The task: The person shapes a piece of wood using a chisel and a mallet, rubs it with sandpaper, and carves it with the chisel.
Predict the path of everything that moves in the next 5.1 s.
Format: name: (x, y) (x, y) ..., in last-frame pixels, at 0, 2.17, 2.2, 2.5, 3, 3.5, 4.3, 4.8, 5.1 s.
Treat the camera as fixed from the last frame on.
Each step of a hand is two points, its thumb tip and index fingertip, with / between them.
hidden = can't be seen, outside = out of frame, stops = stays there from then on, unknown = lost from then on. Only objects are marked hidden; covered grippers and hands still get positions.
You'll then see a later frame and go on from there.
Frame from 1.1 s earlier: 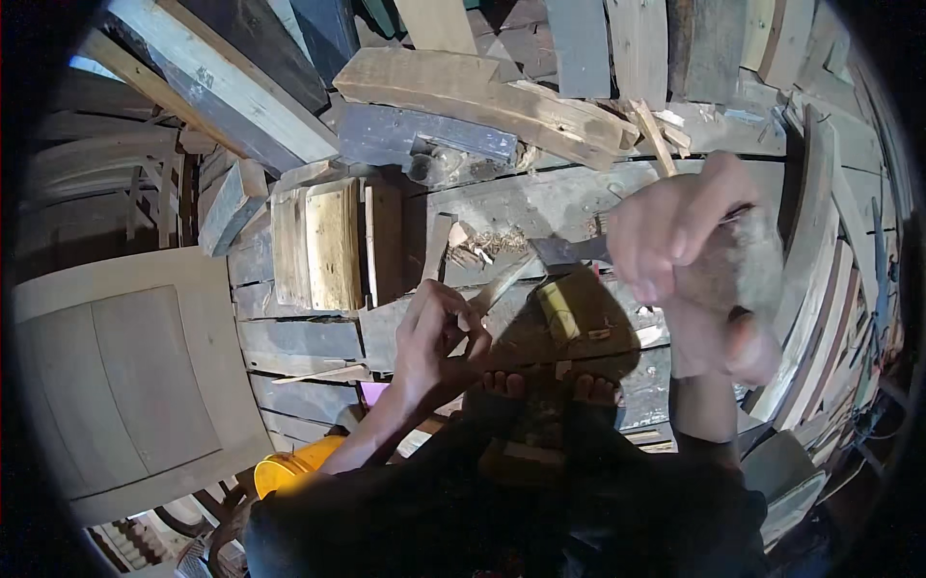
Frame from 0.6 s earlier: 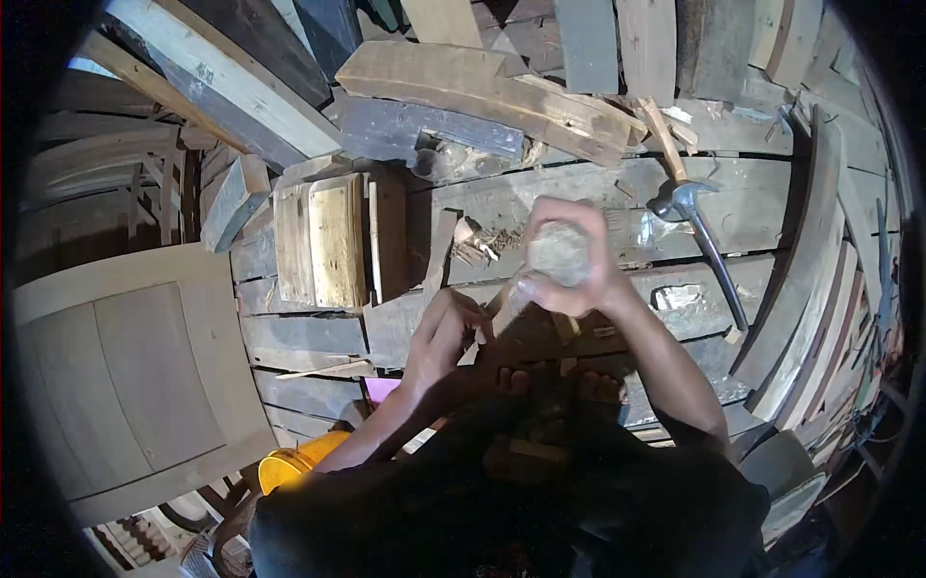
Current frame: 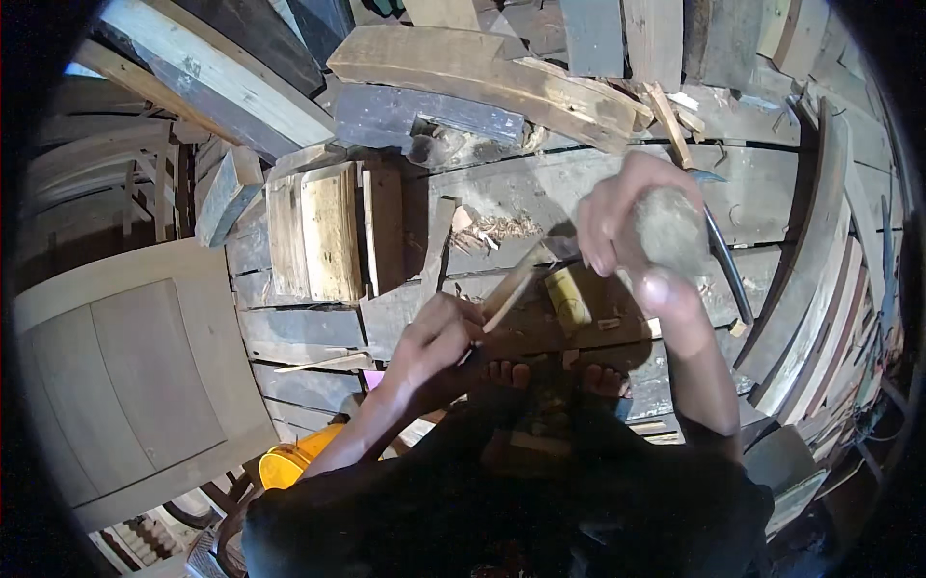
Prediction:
wooden-handled chisel: (637, 238) (619, 246) (616, 243) (672, 292) (664, 315) (638, 297) (653, 300) (654, 293) (580, 269)
left hand: (479, 341)/(471, 331) (485, 337)/(477, 330) (485, 339)/(476, 333) (491, 361)/(499, 345) (489, 350)/(511, 316) (506, 377)/(510, 314) (495, 377)/(493, 315) (486, 329)/(490, 299) (494, 315)/(499, 285)
right hand: (648, 268)/(615, 211) (647, 309)/(605, 241) (628, 290)/(589, 232) (674, 383)/(634, 274) (674, 405)/(635, 323) (656, 387)/(613, 291) (727, 406)/(710, 336) (724, 409)/(704, 307) (554, 322)/(557, 259)

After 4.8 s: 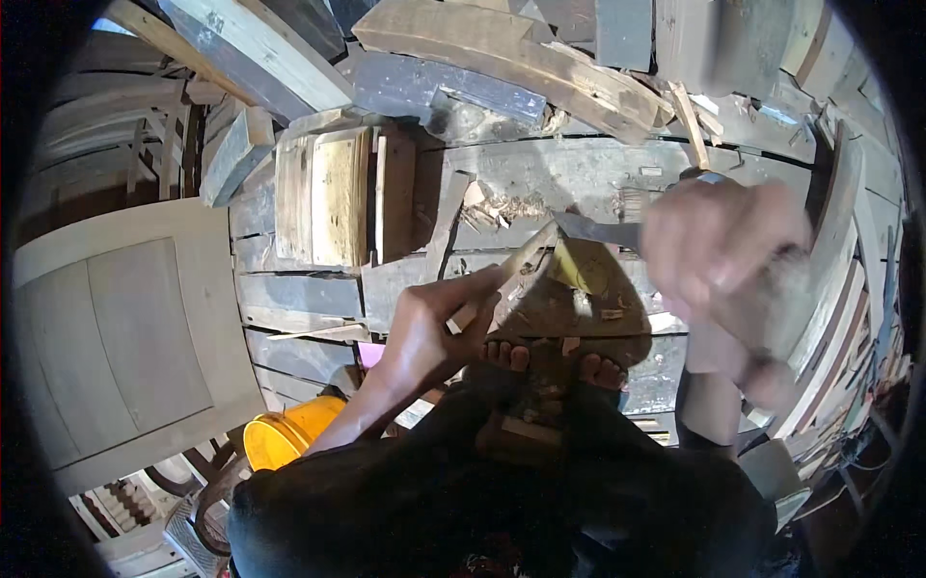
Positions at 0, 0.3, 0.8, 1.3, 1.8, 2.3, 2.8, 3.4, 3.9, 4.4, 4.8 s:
wooden-handled chisel: (680, 260) (596, 246) (647, 237) (644, 265) (736, 257) (715, 241) (670, 252) (628, 252) (634, 223) (618, 224) (612, 245)
thin wooden stick: (509, 270) (507, 264) (477, 250) (485, 269) (500, 258) (492, 263) (490, 268) (498, 279) (496, 285) (499, 279) (510, 279)
left hand: (492, 304)/(499, 274) (501, 290)/(508, 260) (470, 264)/(469, 242) (478, 290)/(484, 257) (487, 283)/(472, 276) (463, 295)/(448, 286) (474, 305)/(454, 282) (487, 307)/(482, 307) (485, 316)/(490, 305) (486, 315)/(491, 298) (493, 311)/(497, 295)
right hand: (745, 382)/(728, 278) (566, 297)/(573, 236) (721, 321)/(675, 222) (622, 328)/(621, 245) (773, 364)/(762, 250) (791, 349)/(737, 367) (651, 326)/(644, 254) (655, 331)/(652, 240) (658, 255)/(636, 198) (620, 272)/(613, 212) (573, 279)/(571, 237)

